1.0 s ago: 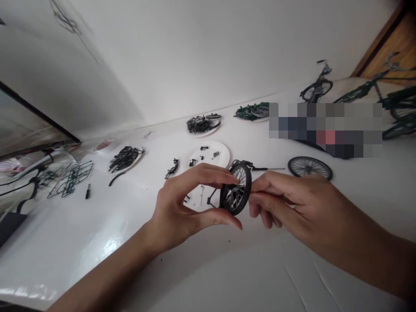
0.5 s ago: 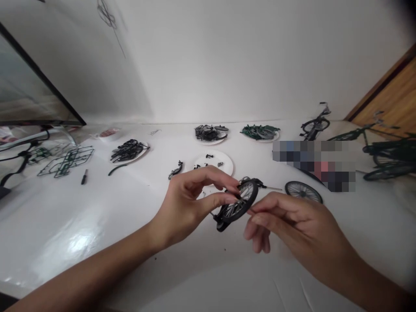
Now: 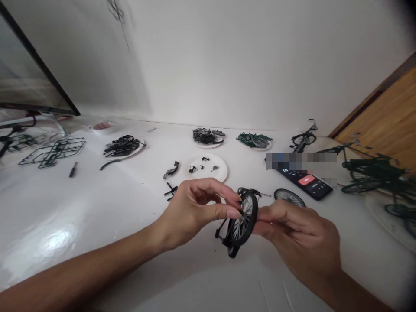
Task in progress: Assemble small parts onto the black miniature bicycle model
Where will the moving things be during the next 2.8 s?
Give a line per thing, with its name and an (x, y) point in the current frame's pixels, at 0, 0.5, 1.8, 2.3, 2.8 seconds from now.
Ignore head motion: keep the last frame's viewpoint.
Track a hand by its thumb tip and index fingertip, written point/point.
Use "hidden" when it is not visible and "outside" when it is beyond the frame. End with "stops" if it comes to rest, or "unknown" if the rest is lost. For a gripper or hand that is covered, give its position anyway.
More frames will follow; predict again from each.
black miniature bicycle model: (240, 221) (239, 218) (231, 214) (233, 203) (235, 198)
left hand: (243, 211)/(239, 202) (237, 202)/(229, 196) (228, 200)/(222, 191) (219, 221)/(235, 221) (226, 200)/(240, 200)
right hand: (241, 222)/(249, 228) (254, 203)/(262, 225) (240, 208)/(237, 194) (240, 224)/(233, 205) (237, 208)/(233, 203)

